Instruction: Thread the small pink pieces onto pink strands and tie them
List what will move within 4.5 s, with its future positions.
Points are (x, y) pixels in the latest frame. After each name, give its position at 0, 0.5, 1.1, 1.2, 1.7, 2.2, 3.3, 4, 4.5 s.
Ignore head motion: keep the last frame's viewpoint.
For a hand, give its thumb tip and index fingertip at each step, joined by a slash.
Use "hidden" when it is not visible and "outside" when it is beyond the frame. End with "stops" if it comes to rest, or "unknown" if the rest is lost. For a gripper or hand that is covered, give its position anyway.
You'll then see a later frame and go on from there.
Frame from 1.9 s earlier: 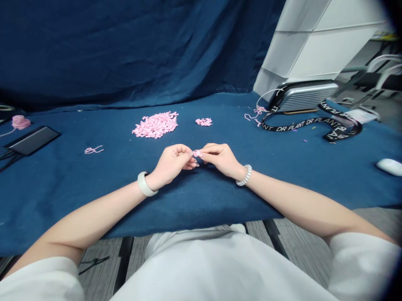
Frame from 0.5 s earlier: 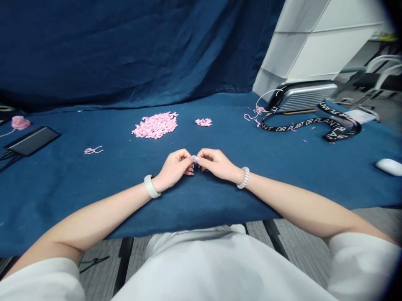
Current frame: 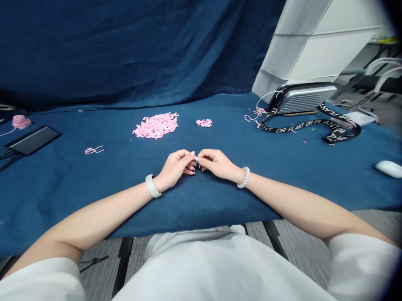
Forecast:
small pink yarn knot: (195, 157) (196, 158) (198, 161) (198, 160) (197, 162) (196, 160) (198, 158) (202, 134) (206, 126)
left hand: (195, 152)/(193, 160) (195, 154)/(194, 161) (198, 161)/(196, 165) (198, 160)/(197, 164) (197, 161)/(196, 167) (195, 154)/(194, 163) (197, 157)/(194, 163) (193, 153)/(197, 157) (197, 156)/(199, 161)
right hand: (196, 159)/(198, 164) (198, 160)/(200, 164) (201, 159)/(203, 165) (200, 156)/(202, 163) (196, 163)/(200, 167) (196, 163)/(200, 168) (199, 153)/(201, 163) (204, 132)/(206, 138) (208, 125)/(211, 126)

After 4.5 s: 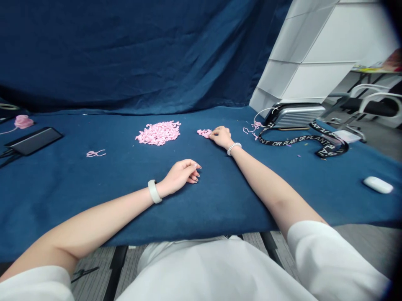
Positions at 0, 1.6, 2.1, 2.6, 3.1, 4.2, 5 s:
short pink yarn strand: (95, 154) (95, 154) (126, 134) (187, 169) (201, 156) (213, 174) (216, 164)
left hand: (199, 164)/(200, 169) (103, 148)/(104, 145) (133, 102)/(128, 100) (179, 129)/(175, 119) (179, 145)/(181, 146) (212, 173)/(207, 178) (209, 174)/(207, 174)
right hand: (209, 134)/(212, 136) (209, 137)/(211, 132) (202, 132)/(204, 129) (169, 149)/(169, 157) (207, 157)/(207, 165) (211, 155)/(208, 156) (228, 141)/(227, 130)

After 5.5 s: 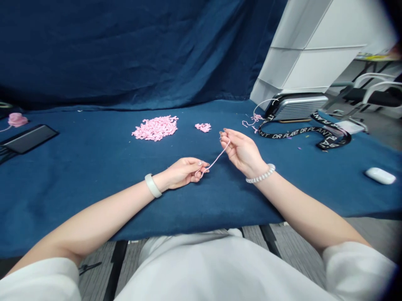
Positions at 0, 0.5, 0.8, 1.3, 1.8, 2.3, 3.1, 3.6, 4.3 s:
short pink yarn strand: (217, 157) (198, 162) (203, 159) (202, 162) (200, 165) (199, 160) (198, 164) (196, 165) (197, 161)
left hand: (204, 165)/(208, 166) (198, 157)/(199, 158) (198, 157)/(197, 157) (195, 154)/(195, 154) (199, 160)/(200, 156) (201, 163)/(203, 160) (197, 156)/(198, 160) stops
right hand: (227, 134)/(222, 130) (204, 159)/(199, 148) (209, 149)/(209, 135) (214, 143)/(211, 143) (201, 159)/(199, 147) (198, 164)/(194, 153) (198, 161)/(195, 154) (199, 163)/(196, 153) (194, 165)/(192, 168)

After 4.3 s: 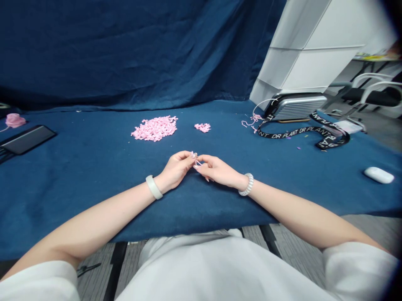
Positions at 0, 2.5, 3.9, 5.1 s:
left hand: (198, 157)/(196, 159) (203, 173)/(200, 173) (192, 151)/(191, 154) (205, 162)/(200, 166)
right hand: (194, 166)/(192, 168) (184, 180)/(180, 142) (199, 158)/(201, 165) (200, 153)/(203, 160)

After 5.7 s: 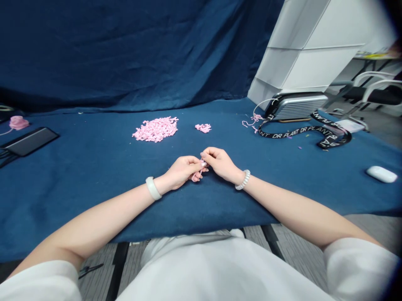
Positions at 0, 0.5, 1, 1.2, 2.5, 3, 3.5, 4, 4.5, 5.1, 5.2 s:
left hand: (206, 165)/(202, 169) (207, 164)/(205, 170) (208, 165)/(204, 171) (208, 165)/(205, 171) (206, 168)/(206, 173) (208, 170)/(206, 174) (208, 169)/(207, 172) (209, 168)/(207, 171) (210, 167)/(207, 169) (211, 168)/(210, 173) (211, 170)/(209, 172)
right hand: (200, 154)/(203, 161) (202, 150)/(203, 159) (203, 156)/(208, 167) (202, 157)/(204, 165) (200, 164)/(210, 173) (202, 162)/(210, 172) (202, 162)/(210, 170) (203, 159)/(210, 168) (205, 154)/(212, 164) stops

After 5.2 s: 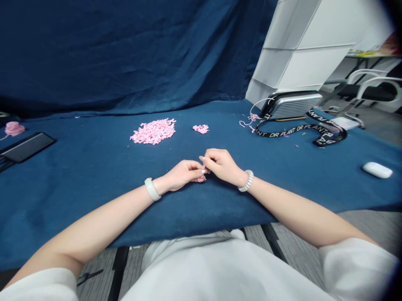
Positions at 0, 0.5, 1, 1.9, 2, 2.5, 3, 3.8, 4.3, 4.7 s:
short pink yarn strand: (204, 167) (204, 166) (207, 160) (206, 176) (207, 174) (201, 166) (199, 161) (201, 160) (200, 162) (206, 166)
left hand: (208, 173)/(205, 175) (206, 171)/(201, 175) (207, 169)/(203, 170) (204, 179)/(206, 180) (203, 178)/(206, 178) (200, 167)/(200, 169) (198, 159)/(197, 162) (198, 160)/(194, 159) (197, 162)/(194, 155) (197, 173)/(203, 165)
right hand: (201, 158)/(208, 167) (202, 155)/(208, 167) (210, 143)/(213, 157) (197, 158)/(204, 170) (197, 158)/(204, 170) (200, 164)/(204, 169) (201, 154)/(207, 163) (208, 142)/(204, 158) (204, 146)/(200, 163) (203, 152)/(205, 167)

